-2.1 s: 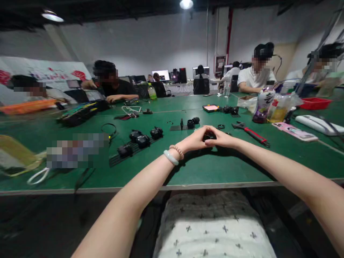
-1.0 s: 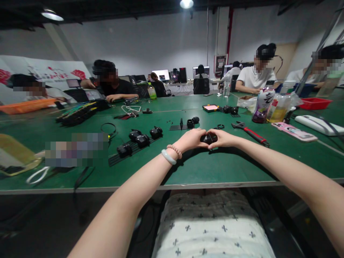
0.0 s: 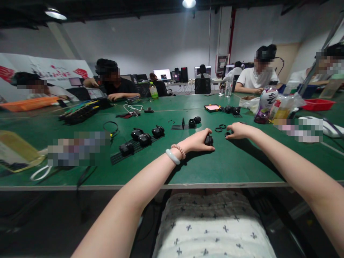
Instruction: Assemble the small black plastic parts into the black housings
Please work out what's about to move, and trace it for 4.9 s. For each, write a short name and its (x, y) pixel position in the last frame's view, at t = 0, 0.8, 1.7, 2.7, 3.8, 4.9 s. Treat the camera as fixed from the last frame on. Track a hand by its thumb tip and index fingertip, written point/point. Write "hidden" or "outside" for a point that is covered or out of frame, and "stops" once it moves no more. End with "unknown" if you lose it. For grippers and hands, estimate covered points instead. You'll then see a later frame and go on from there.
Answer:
small black plastic ring: (229, 133) (213, 138) (211, 138) (210, 138) hidden hidden
right hand: (227, 138)/(227, 132) (215, 141)/(211, 134) (214, 143)/(210, 137) (212, 144)/(209, 138) (212, 146)/(209, 142) (212, 143)/(209, 140)

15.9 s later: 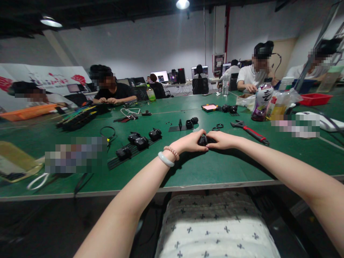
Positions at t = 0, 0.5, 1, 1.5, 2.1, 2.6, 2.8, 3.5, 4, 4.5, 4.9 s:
right hand: (208, 147)/(205, 142) (208, 148)/(206, 142) (208, 148)/(205, 142) (208, 148)/(204, 141) (207, 144)/(204, 139) (205, 133)/(204, 136) (204, 132)/(205, 137) (212, 139)/(208, 140) (209, 138)/(206, 140) (209, 135)/(206, 138) (207, 137)/(205, 140)

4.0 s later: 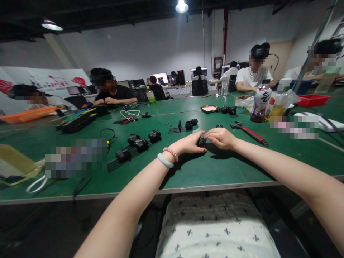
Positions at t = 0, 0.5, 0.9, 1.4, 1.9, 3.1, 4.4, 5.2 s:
right hand: (209, 139)/(205, 142) (208, 137)/(206, 140) (206, 139)/(205, 142) (208, 136)/(207, 139) (207, 145)/(205, 146) (205, 143)/(204, 144) (206, 148)/(207, 150) (208, 140)/(204, 141)

